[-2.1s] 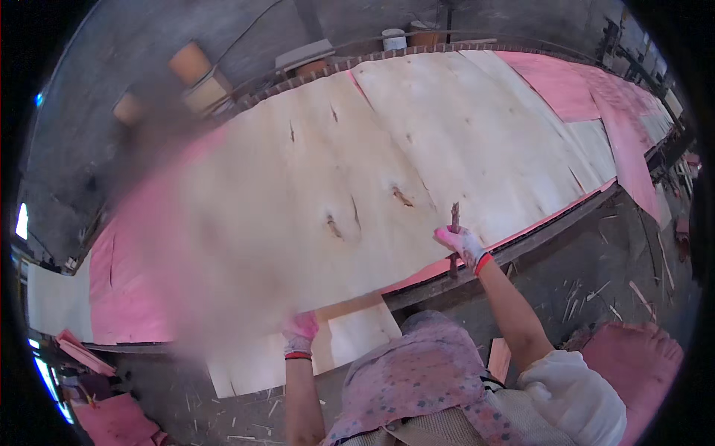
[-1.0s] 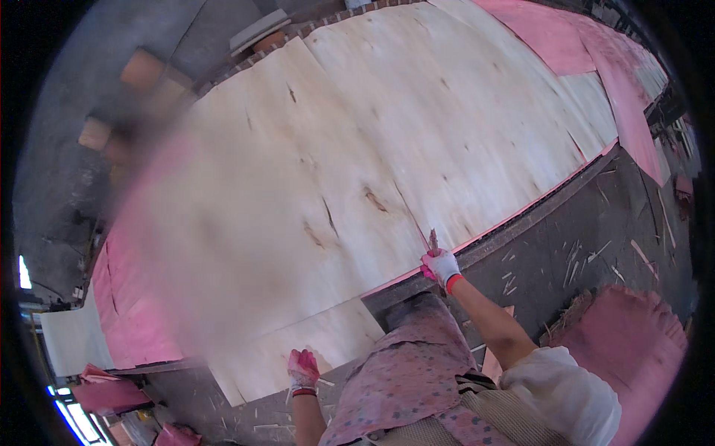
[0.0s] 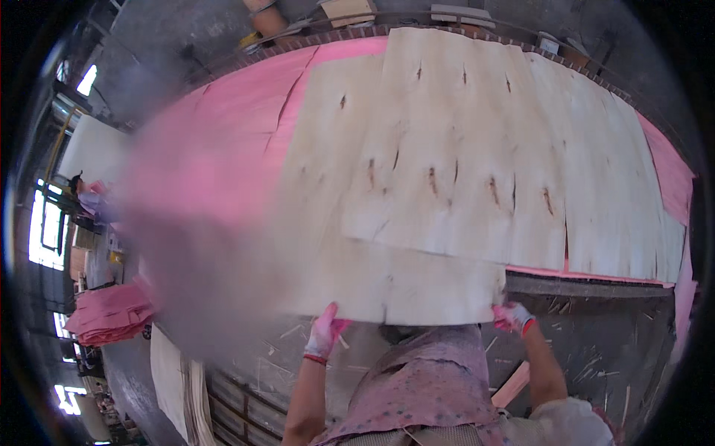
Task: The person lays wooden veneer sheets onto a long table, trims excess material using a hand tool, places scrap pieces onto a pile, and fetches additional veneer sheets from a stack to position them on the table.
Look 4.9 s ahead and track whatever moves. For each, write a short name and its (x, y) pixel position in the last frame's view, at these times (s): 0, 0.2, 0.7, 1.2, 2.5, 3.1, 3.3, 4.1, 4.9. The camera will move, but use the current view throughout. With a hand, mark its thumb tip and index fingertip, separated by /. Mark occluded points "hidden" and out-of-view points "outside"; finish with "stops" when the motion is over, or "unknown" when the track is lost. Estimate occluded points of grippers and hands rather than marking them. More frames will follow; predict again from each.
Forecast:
metal veneer knife: (505, 312) (514, 314) (376, 297) (350, 216) (338, 251) (341, 248) (335, 246) (289, 375) (407, 361)
pale knotted veneer sheet: (326, 217) (300, 215) (223, 154) (250, 128) (278, 133) (287, 138) (282, 140) (303, 140) hidden
left hand: (331, 303)/(341, 302) (335, 292)/(336, 287) (173, 233)/(175, 224) (202, 192)/(213, 191) (232, 209)/(240, 219) (230, 209)/(233, 216) (231, 208)/(234, 216) (286, 231)/(291, 219) (344, 243)/(340, 234)
right hand: (494, 308)/(496, 312) (500, 304)/(503, 308) (360, 300)/(370, 305) (332, 208)/(343, 212) (349, 238)/(343, 241) (345, 236)/(343, 238) (343, 235)/(339, 238) (300, 367)/(295, 364) (411, 353)/(408, 352)

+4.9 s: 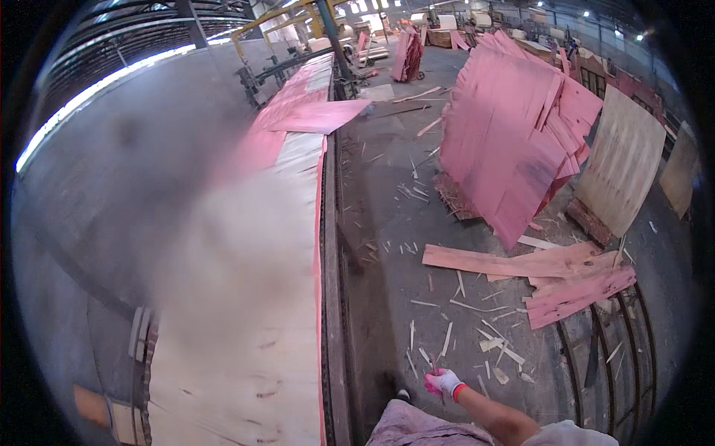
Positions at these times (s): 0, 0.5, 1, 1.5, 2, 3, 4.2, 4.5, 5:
metal veneer knife: (437, 377) (483, 336) (437, 229) (397, 155) (388, 130) (352, 110) (354, 113) stops
wide pink veneer sheet: (318, 116) (318, 116) (318, 116) (318, 116) (318, 116) (332, 136) (331, 130) (335, 124) (338, 125)
left hand: outside (339, 326)/(336, 337) (350, 236)/(351, 244) (342, 188)/(347, 195) (336, 143)/(338, 148) (313, 131)/(313, 138) (326, 115)/(329, 120) (332, 112)/(332, 119) (333, 116)/(330, 122)
right hand: (427, 377)/(428, 380) (478, 324)/(478, 327) (458, 279)/(455, 285) (392, 153)/(393, 156) (388, 128)/(390, 129) (349, 111)/(347, 113) (351, 115)/(350, 114) (351, 117)/(350, 118) (352, 118)/(350, 120)

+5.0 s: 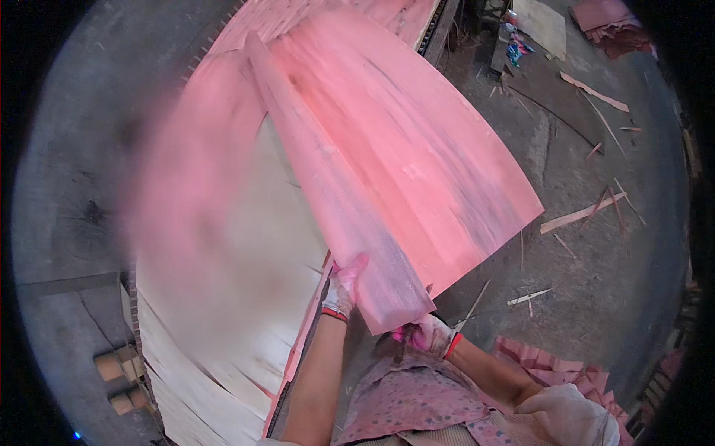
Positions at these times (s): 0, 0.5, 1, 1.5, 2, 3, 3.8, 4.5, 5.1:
metal veneer knife: (407, 338) (476, 279) (480, 275) (459, 288) (457, 290) (315, 405) (254, 350) (176, 338) (186, 317)
wide pink veneer sheet: (402, 167) (404, 161) (405, 162) (404, 170) (382, 166) (188, 429) (207, 390) (179, 398) (183, 392)
narrow pink veneer strip: hidden hidden hidden hidden hidden hidden (281, 399) (246, 400) (247, 393)
left hand: (363, 258)/(354, 244) (362, 261)/(358, 245) (342, 251)/(350, 239) (350, 250)/(337, 245) (365, 255)/(355, 239) outside (287, 418)/(289, 411) (222, 421)/(227, 419) (207, 414)/(204, 412)
right hand: (406, 311)/(398, 315) (491, 260)/(472, 262) (482, 247)/(474, 245) (461, 261)/(452, 265) (444, 280)/(426, 279) (296, 399)/(290, 392) (248, 363)/(254, 348) (179, 343)/(179, 340) (187, 326)/(192, 317)

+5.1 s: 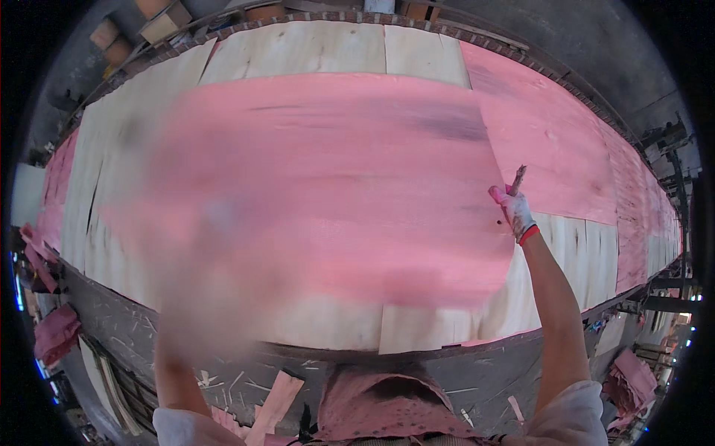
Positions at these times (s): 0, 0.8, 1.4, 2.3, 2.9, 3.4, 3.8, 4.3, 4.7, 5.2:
metal veneer knife: (513, 193) (514, 186) (485, 110) (486, 138) (488, 138) (527, 133) (479, 282) (468, 244) (446, 243) (428, 231)
wide pink veneer sheet: (330, 167) (340, 156) (343, 81) (352, 82) (329, 83) (334, 79) stops
narrow pink veneer strip: (330, 268) (380, 222) (380, 222) (380, 222) (380, 222) (380, 222) (370, 228) (356, 226) (306, 208) (343, 183)
left hand: (259, 223)/(252, 210) (260, 220)/(265, 215) (265, 103)/(269, 104) (286, 119)/(284, 119) (291, 120)/(290, 120) (297, 114)/(296, 114) (301, 175)/(320, 177) (255, 290)/(276, 285) (231, 263)/(225, 248) (242, 208)/(247, 205)
right hand: (494, 188)/(493, 189) (496, 179)/(498, 181) (473, 98)/(474, 106) (477, 122)/(476, 127) (481, 120)/(479, 128) (525, 116)/(525, 114) (475, 265)/(471, 261) (474, 221)/(459, 224) (449, 220)/(445, 220) (428, 212)/(426, 216)

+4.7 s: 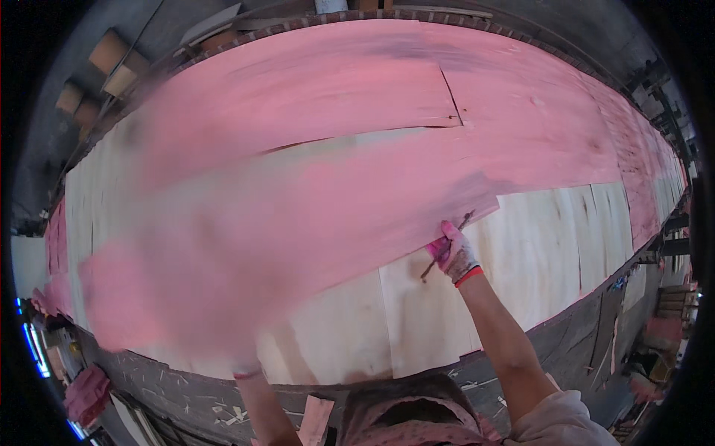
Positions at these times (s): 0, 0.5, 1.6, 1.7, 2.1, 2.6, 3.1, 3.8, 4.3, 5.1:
metal veneer knife: (447, 245) (426, 235) (432, 234) (431, 235) (434, 233) (422, 232) (435, 385) (424, 444) (485, 294) (435, 102)
wide pink veneer sheet: (296, 89) (296, 89) (296, 89) (296, 89) (296, 89) (296, 89) (296, 89) (296, 89) (296, 89) (334, 80)
narrow pink veneer strip: (296, 234) (331, 198) (294, 204) (292, 204) (305, 200) (334, 188) (344, 186) stops
left hand: (227, 311)/(220, 295) (233, 247)/(238, 243) (233, 229)/(241, 230) (229, 231)/(240, 231) (355, 311)/(313, 278) (358, 329)/(333, 313) (356, 313)/(332, 288) (351, 333)/(329, 285) (359, 271)/(317, 235) (352, 267)/(326, 244)
right hand: (446, 221)/(442, 221) (423, 215)/(421, 219) (425, 210)/(423, 219) (425, 211)/(423, 219) (427, 211)/(425, 218) (422, 208)/(414, 217) (430, 377)/(419, 380) (430, 438)/(421, 436) (484, 283)/(477, 278) (433, 114)/(433, 117)

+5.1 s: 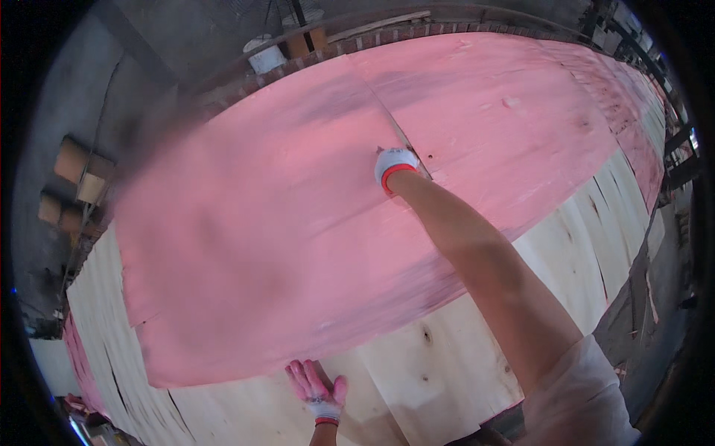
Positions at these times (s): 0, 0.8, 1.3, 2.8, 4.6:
metal veneer knife: (385, 156) (404, 188) (399, 203) (423, 315) (433, 312)
narrow pink veneer strip: (318, 284) (318, 284) (318, 284) (298, 292) (322, 285)
left hand: (342, 377)/(307, 362) (342, 378)/(308, 362) (339, 378)/(308, 362) (342, 375)/(312, 357) (277, 310)/(256, 285)
right hand: (387, 174)/(389, 175) (389, 168)/(389, 185) (391, 178)/(381, 190) (417, 298)/(416, 301) (416, 297)/(416, 298)

